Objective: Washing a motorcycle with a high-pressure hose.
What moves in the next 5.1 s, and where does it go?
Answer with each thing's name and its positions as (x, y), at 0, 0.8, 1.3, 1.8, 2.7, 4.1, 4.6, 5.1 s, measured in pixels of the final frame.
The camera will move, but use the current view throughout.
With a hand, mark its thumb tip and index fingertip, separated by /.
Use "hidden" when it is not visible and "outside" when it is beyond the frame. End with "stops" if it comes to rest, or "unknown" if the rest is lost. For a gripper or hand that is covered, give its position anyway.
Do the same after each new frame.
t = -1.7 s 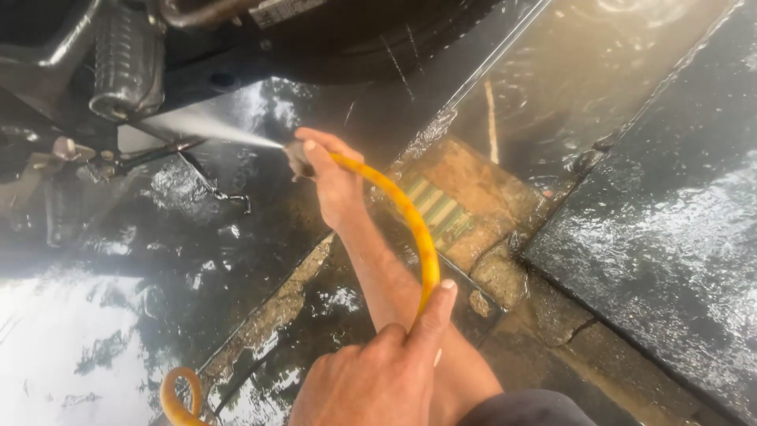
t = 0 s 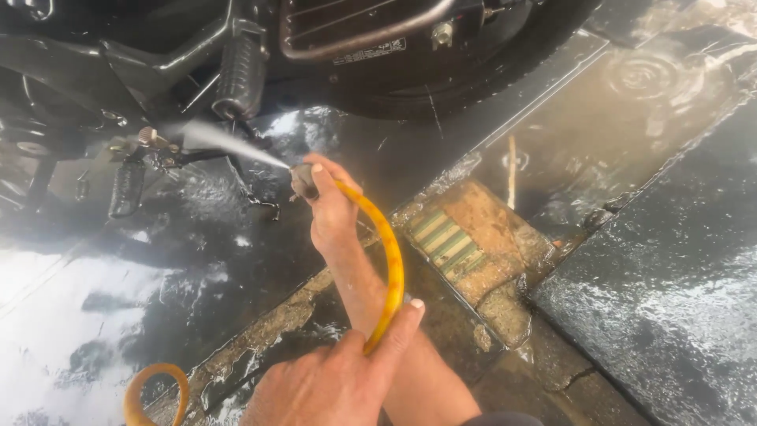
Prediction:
yellow pressure hose with nozzle: (392, 251) (279, 256) (186, 245) (487, 252) (454, 236) (585, 295) hidden hidden
right hand: (317, 169)/(309, 161) (234, 126)/(228, 108) (153, 114)/(140, 104) (497, 95)/(503, 69) (377, 154)/(368, 147) (495, 101)/(487, 85) unknown

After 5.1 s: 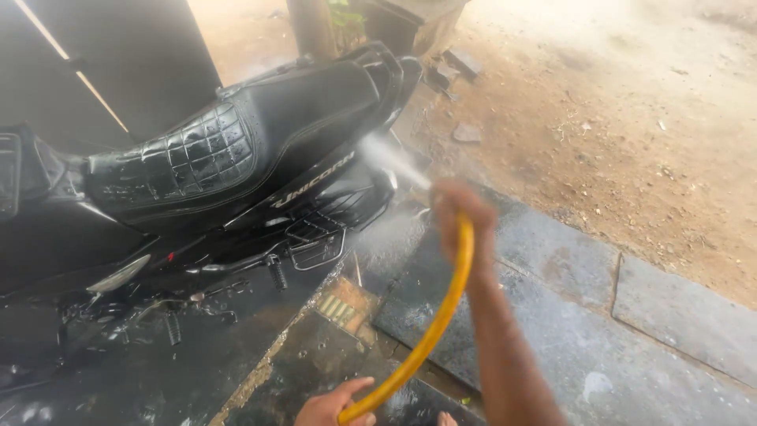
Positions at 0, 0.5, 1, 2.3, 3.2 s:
yellow pressure hose with nozzle: (440, 323) (573, 269) (671, 285) (591, 215) (625, 100)
left hand: (369, 422)/(368, 379) (459, 386)/(456, 377) (510, 391)/(507, 387) (464, 339)/(459, 341) (543, 200)/(537, 212)
right hand: (440, 197)/(435, 196) (564, 116)/(553, 107) (602, 137)/(586, 130) (527, 37)/(515, 50) outside

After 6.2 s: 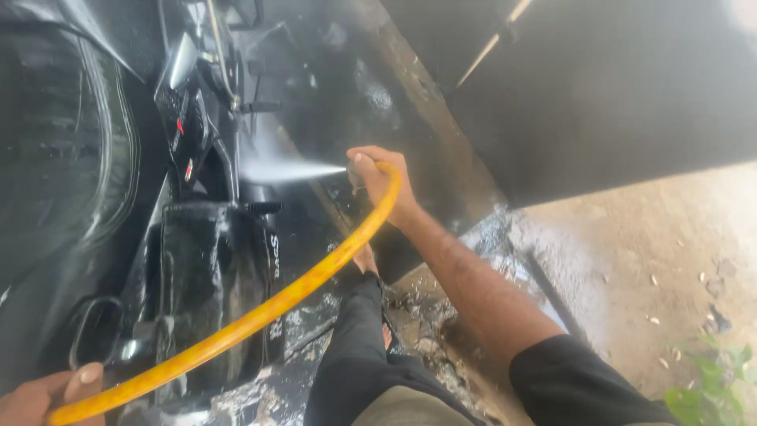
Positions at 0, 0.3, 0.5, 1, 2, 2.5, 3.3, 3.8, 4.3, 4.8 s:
yellow pressure hose with nozzle: (278, 305) (274, 214) (282, 148) outside outside outside outside outside outside (425, 30)
left hand: (90, 367)/(79, 378) (94, 301)/(84, 315) (117, 218)/(105, 235) (218, 69)/(204, 82) (327, 55)/(323, 76) (328, 62)/(326, 83) outside (318, 10)/(315, 30) (337, 77)/(331, 93) (340, 95)/(331, 109)
right hand: (360, 157)/(349, 155) (334, 58)/(327, 63) outside outside outside outside outside outside outside outside

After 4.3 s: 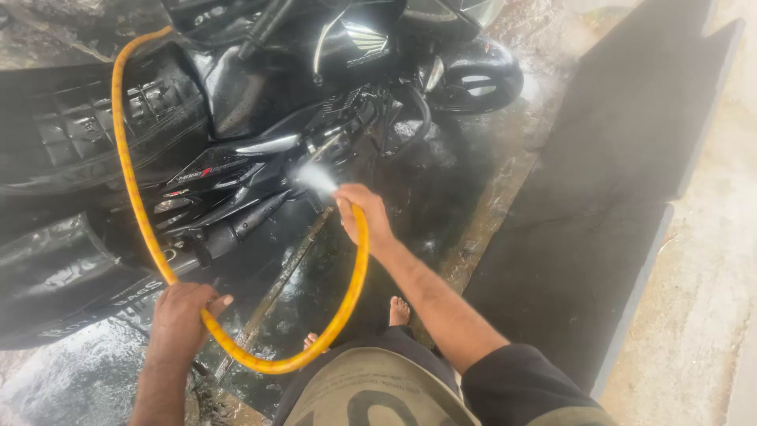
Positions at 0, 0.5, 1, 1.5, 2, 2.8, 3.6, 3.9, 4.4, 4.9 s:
yellow pressure hose with nozzle: (337, 324) (322, 359) (368, 322) (357, 299) (345, 321) (399, 304) (418, 276) (414, 274) (411, 250) (401, 259)
left hand: (232, 301)/(214, 303) (223, 308)/(206, 308) (256, 283)/(239, 283) (256, 280)/(242, 281) (233, 301)/(218, 302) (296, 263)/(277, 266) (317, 257)/(296, 259) (317, 259)/(298, 260) (327, 252)/(307, 255) (320, 259)/(303, 262)
right hand: (339, 200)/(333, 195) (334, 227)/(329, 219) (397, 200)/(394, 192) (360, 163)/(357, 157) (340, 203)/(335, 196) (463, 228)/(456, 220) (459, 192)/(450, 187) (452, 183)/(445, 178) (448, 147)/(444, 142) (438, 132)/(440, 125)

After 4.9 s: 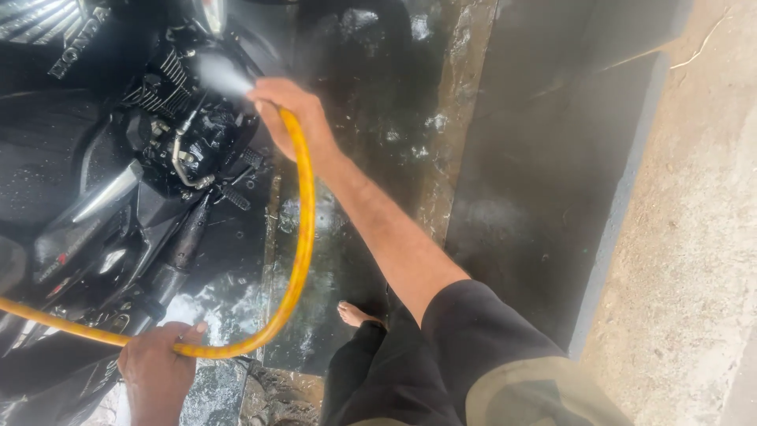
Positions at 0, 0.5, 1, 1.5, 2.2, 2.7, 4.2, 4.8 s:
yellow pressure hose with nozzle: (293, 290) (310, 317) (309, 337) (306, 355) (293, 388) (271, 388) (276, 383) (342, 305)
left hand: (204, 326)/(190, 334) (207, 334)/(198, 338) (200, 355)/(189, 356) (191, 371)/(176, 377) (182, 389)/(168, 396) (160, 411)/(149, 413) (170, 393)/(157, 394) (216, 321)/(201, 324)
right hand: (260, 101)/(252, 92) (253, 116)/(241, 104) (294, 189)/(288, 180) (301, 233)/(294, 224) (287, 262)/(283, 253) (237, 265)/(230, 260) (222, 261)/(215, 255) (332, 194)/(326, 185)

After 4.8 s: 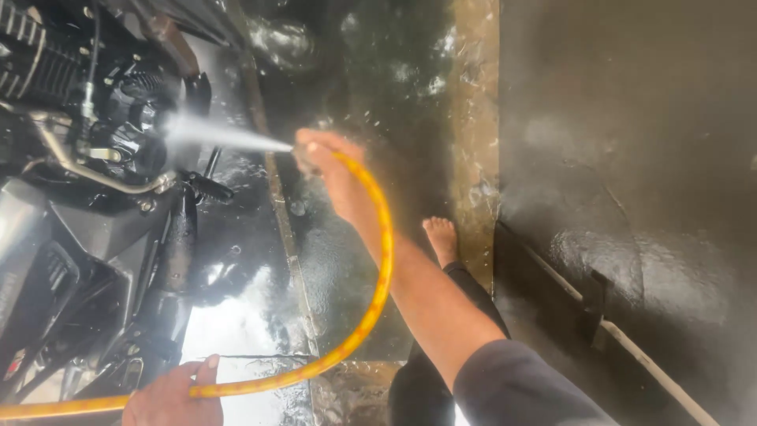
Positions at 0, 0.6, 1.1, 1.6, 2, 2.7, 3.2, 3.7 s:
yellow pressure hose with nozzle: (376, 308) (343, 296) (383, 290) (388, 323) (285, 422) outside outside (383, 394)
left hand: (212, 366)/(196, 374) (209, 340)/(190, 345) (186, 347)/(171, 349) (244, 358)/(232, 369) (237, 417)/(221, 425) outside outside outside
right hand: (315, 151)/(303, 139) (279, 196)/(270, 191) (329, 206)/(318, 201) (283, 244)/(273, 237) (148, 396)/(121, 395) (166, 335)/(150, 330) (153, 316)/(132, 315) (210, 172)/(201, 164)

